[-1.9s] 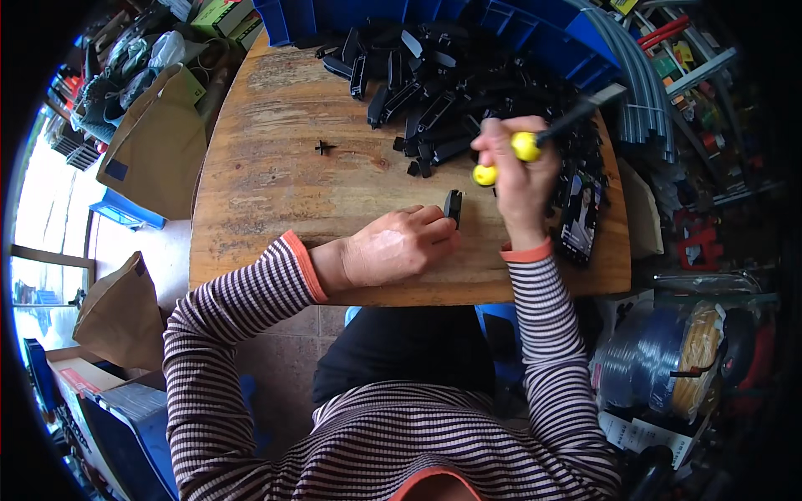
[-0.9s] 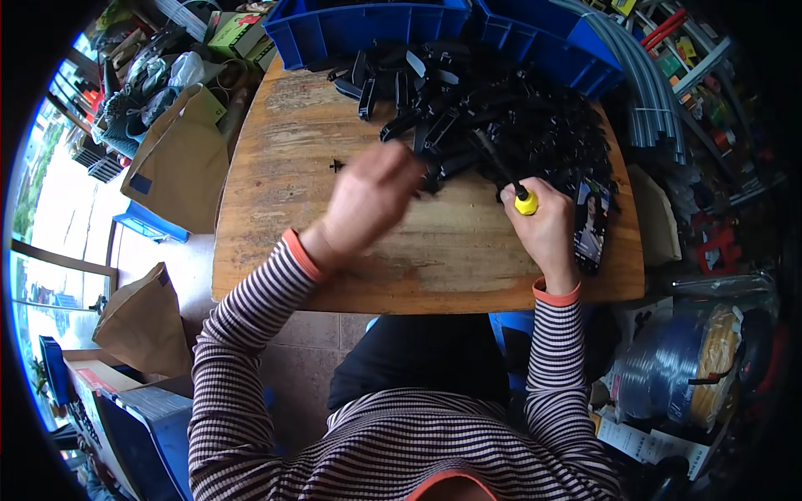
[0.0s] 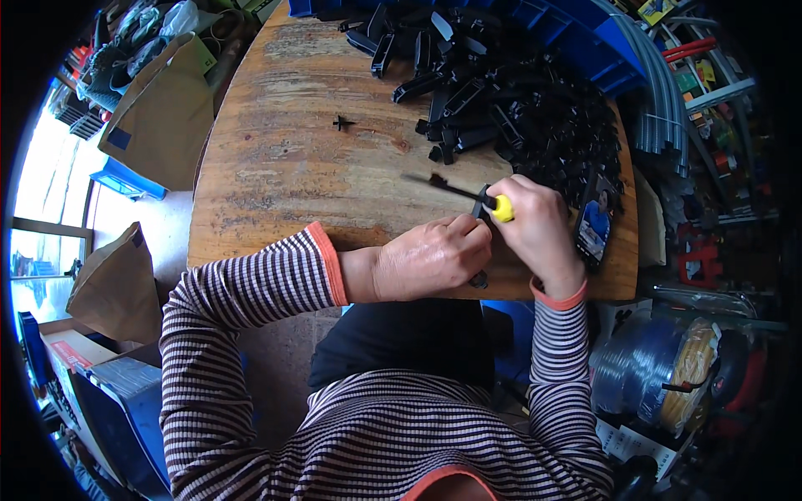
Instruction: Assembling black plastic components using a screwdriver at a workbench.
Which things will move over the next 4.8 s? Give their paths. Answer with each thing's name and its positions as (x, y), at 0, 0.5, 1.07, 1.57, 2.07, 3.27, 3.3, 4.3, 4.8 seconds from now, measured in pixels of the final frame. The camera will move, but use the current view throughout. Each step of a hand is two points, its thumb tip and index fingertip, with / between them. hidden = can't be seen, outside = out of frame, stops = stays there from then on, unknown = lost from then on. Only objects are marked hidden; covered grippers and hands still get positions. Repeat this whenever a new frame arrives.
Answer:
yellow-handled screwdriver: (490, 203) (599, 150) (507, 175) (539, 181) (541, 188) (536, 158) (569, 146) (474, 164) (471, 158)
oblong black plastic component: hidden hidden hidden (459, 193) (477, 201) (475, 214) (476, 215) (315, 28) hidden
left hand: (459, 268)/(480, 241) (470, 236)/(502, 218) (377, 61)/(369, 51) (451, 206)/(455, 189) (466, 157)/(472, 142) (461, 248)/(474, 235) (461, 248)/(474, 235) outside (349, 55)/(366, 44)
right hand: (493, 200)/(501, 190) (547, 142)/(550, 141) (506, 186)/(511, 174) (523, 182)/(531, 170) (519, 190)/(527, 179) (503, 157)/(508, 151) (511, 145)/(516, 140) (457, 168)/(464, 156) (458, 167)/(469, 150)

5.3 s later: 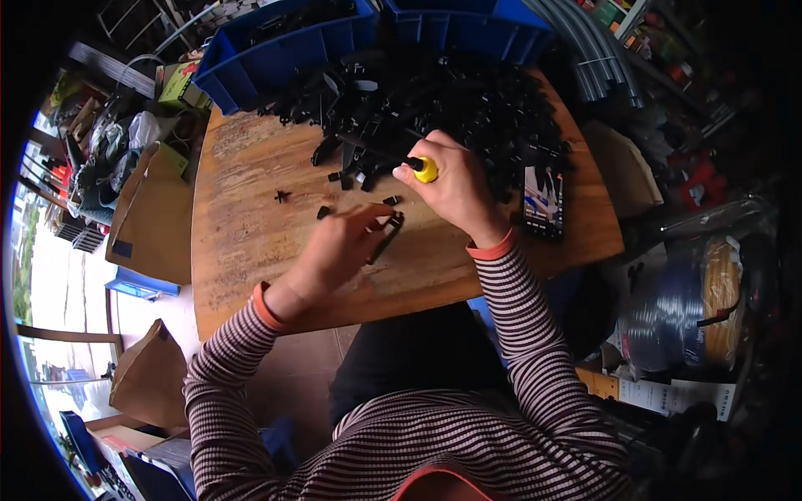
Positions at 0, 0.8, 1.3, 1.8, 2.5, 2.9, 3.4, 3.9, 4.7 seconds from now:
yellow-handled screwdriver: (415, 164) (427, 214) (436, 176) (410, 165) (383, 198) (384, 209) (434, 179) (403, 217) (458, 138)
oblong black plastic component: (385, 238) (407, 234) (405, 235) (407, 234) hidden hidden hidden hidden hidden
oblong black plastic component: hidden hidden hidden hidden hidden (308, 142) (390, 240) (392, 250) (396, 242)
left hand: (373, 226)/(382, 205) (394, 275)/(417, 249) (390, 283)/(416, 253) (395, 277)/(414, 254) (320, 173)/(317, 151) (315, 150)/(316, 124) (389, 263)/(392, 233) (385, 280)/(402, 253) (391, 283)/(400, 262)
right hand: (398, 171)/(416, 163) (416, 216)/(416, 207) (405, 191)/(411, 183) (392, 152)/(403, 157) (389, 207)/(387, 193) (393, 210)/(390, 201) (414, 190)/(418, 180) (397, 217)/(397, 210) (386, 163)/(396, 166)

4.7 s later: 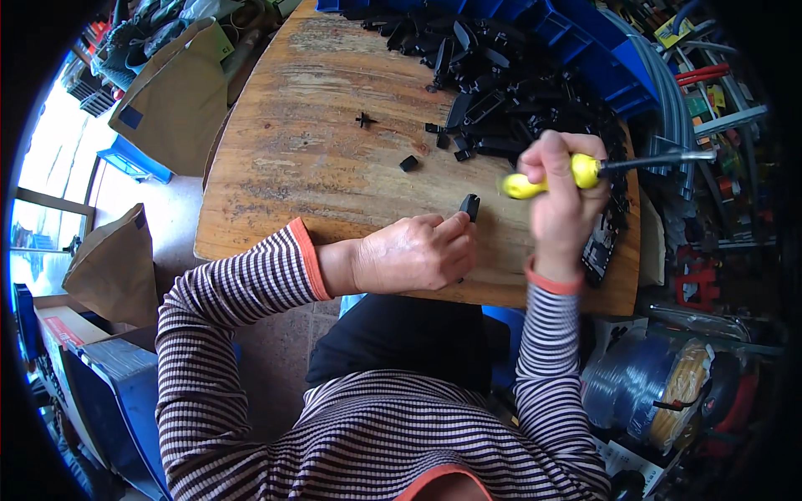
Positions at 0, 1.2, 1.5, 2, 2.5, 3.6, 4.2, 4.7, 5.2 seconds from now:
yellow-handled screwdriver: (597, 169) (481, 197) (480, 202) (480, 201) (501, 183) (504, 226) (543, 167) (490, 191) (483, 188)
oblong black plastic component: hidden hidden (446, 121) (398, 184) (483, 234) (489, 236) (490, 233) outside hidden
left hand: (444, 262)/(462, 244) (471, 105)/(476, 89) (423, 136)/(434, 119) (401, 201)/(403, 172) (455, 247)/(473, 222) (468, 280)/(485, 259) (475, 250)/(502, 239) outside (384, 35)/(382, 17)
right hand: (519, 150)/(522, 157) (492, 207)/(495, 198) (491, 206)/(495, 205) (488, 205)/(498, 206) (499, 190)/(511, 184) (507, 218)/(509, 210) (524, 168)/(532, 160) (491, 202)/(496, 189) (494, 198)/(498, 185)

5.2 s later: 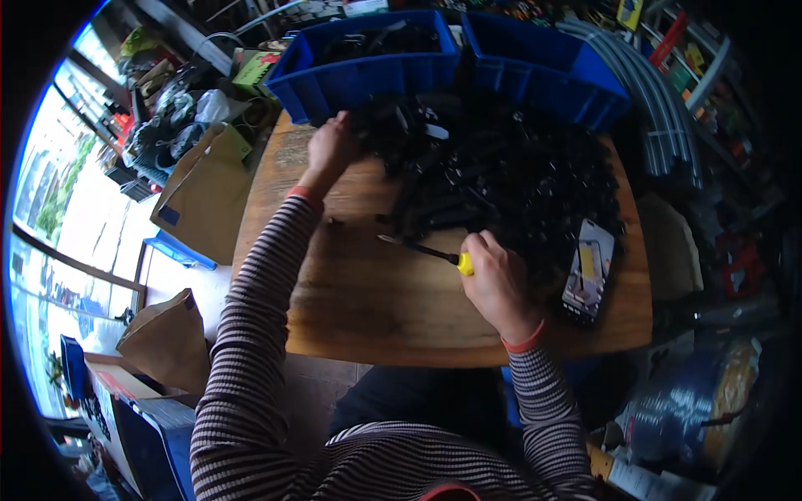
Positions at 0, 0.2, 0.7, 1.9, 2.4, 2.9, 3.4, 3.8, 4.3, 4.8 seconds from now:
yellow-handled screwdriver: (455, 259) (465, 251) (489, 234) (478, 253) (493, 209) (441, 245) (439, 234) (445, 230) (446, 222) (440, 227)
oblong black plastic component: hidden (379, 179) (418, 286) (448, 280) hidden hidden hidden hidden hidden hidden
oblong black plastic component: hidden hidden hidden hidden hidden (403, 189) (372, 252) (404, 271) (402, 297) (359, 305)
left hand: (353, 133)/(348, 117) (381, 187)/(386, 159) (400, 298)/(416, 274) (427, 320)/(445, 298) (432, 292)/(450, 280) (407, 199)/(406, 176) (366, 246)/(383, 221) (399, 279)/(415, 259) (388, 310)/(413, 288) (336, 316)/(363, 293)
right hand: (469, 266)/(467, 253) (473, 257)/(473, 243) (471, 236)/(484, 227) (463, 250)/(464, 247) (469, 213)/(478, 211) (436, 241)/(440, 235) (441, 239)/(435, 225) (444, 247)/(448, 232) (443, 235)/(443, 219) (450, 231)/(444, 224)

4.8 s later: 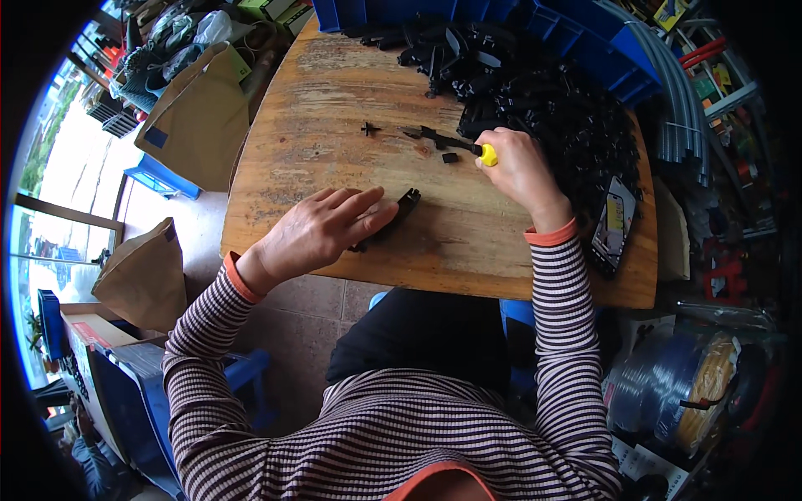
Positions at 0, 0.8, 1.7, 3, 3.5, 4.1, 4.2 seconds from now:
yellow-handled screwdriver: (477, 150) (500, 181) (576, 131) (428, 158) (508, 183) (592, 158) (587, 154)
oblong black plastic component: (390, 219) (487, 205) (487, 200) hidden hidden hidden hidden
oblong black plastic component: hidden hidden hidden (401, 72) (461, 218) (468, 221) (471, 219)
left hand: (359, 231)/(397, 205) (464, 231)/(485, 204) (460, 243)/(484, 218) (412, 82)/(409, 60) (450, 238)/(461, 206) (453, 270)/(471, 226) (453, 269)/(470, 225)
right hand: (487, 156)/(483, 148) (495, 180)/(497, 171) (519, 115)/(526, 119) (455, 160)/(456, 158) (488, 183)/(495, 177) (481, 164)/(492, 161) (475, 155)/(483, 155)

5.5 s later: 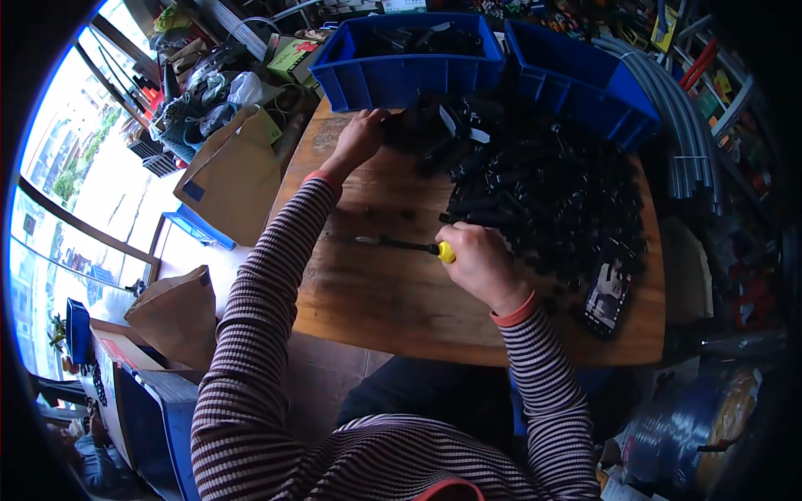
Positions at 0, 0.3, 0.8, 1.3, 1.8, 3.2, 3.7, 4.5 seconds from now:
yellow-handled screwdriver: (434, 249) (508, 226) (484, 257) (495, 264) (470, 278) (466, 223) (491, 227) (458, 270)
oblong black plastic component: (392, 125) (423, 195) (449, 273) (465, 275) (462, 280) hidden hidden hidden
oblong black plastic component: hidden hidden hidden hidden hidden (372, 238) (436, 281) (454, 294)
left hand: (378, 124)/(382, 115) (414, 206)/(417, 192) (441, 317)/(457, 296) (451, 317)/(471, 301) (444, 328)/(463, 311) (357, 226)/(362, 213) (433, 278)/(450, 262) (440, 320)/(461, 294)
right hand: (446, 248)/(446, 244) (479, 227)/(486, 217) (472, 256)/(476, 247) (487, 263)/(486, 252) (476, 266)/(475, 261) (465, 236)/(468, 223) (478, 244)/(488, 233) (464, 261)/(466, 253)

